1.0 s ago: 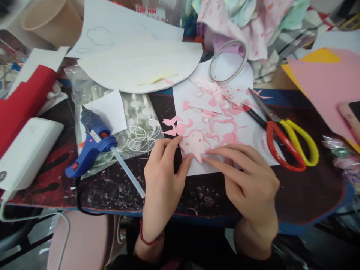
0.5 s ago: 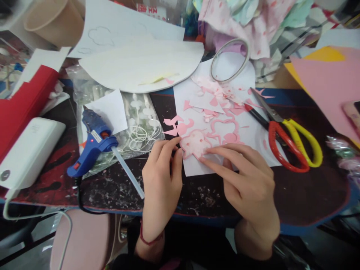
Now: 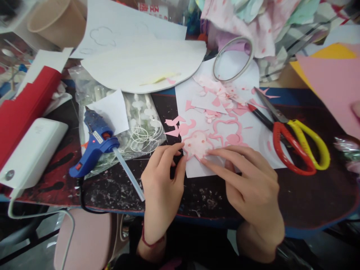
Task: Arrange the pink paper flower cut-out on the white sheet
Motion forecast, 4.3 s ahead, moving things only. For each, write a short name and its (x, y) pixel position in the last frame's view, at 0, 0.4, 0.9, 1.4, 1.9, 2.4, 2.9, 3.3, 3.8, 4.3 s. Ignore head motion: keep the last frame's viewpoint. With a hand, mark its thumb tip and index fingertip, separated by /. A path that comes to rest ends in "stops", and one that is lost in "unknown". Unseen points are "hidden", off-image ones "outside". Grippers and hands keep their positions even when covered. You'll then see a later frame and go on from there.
left hand: (182, 157)/(185, 146) (185, 157)/(188, 147) (181, 165)/(194, 154) stops
right hand: (229, 167)/(204, 162) (229, 165)/(204, 162) (227, 166)/(204, 161) (228, 166)/(204, 161) (228, 166)/(204, 161) (230, 166)/(205, 161) (229, 165)/(206, 161) (231, 166)/(206, 161) (234, 166)/(211, 159) (234, 166)/(212, 154)

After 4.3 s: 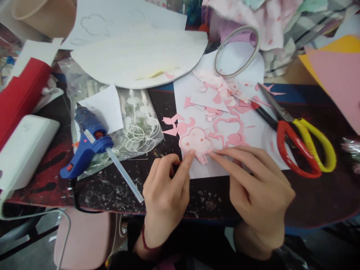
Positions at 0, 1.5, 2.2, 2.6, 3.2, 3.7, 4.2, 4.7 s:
left hand: (180, 166)/(194, 152) (184, 161)/(178, 139) (220, 161)/(195, 129) (218, 160)/(194, 129) (217, 160)/(196, 128) (215, 160)/(196, 130) (177, 155)/(169, 126) (170, 164)/(169, 143)
right hand: (235, 167)/(212, 155) (229, 166)/(214, 150) (222, 163)/(205, 149) (224, 163)/(208, 151) (230, 165)/(214, 155) (232, 165)/(213, 154) (233, 166)/(215, 150) (230, 164)/(212, 150)

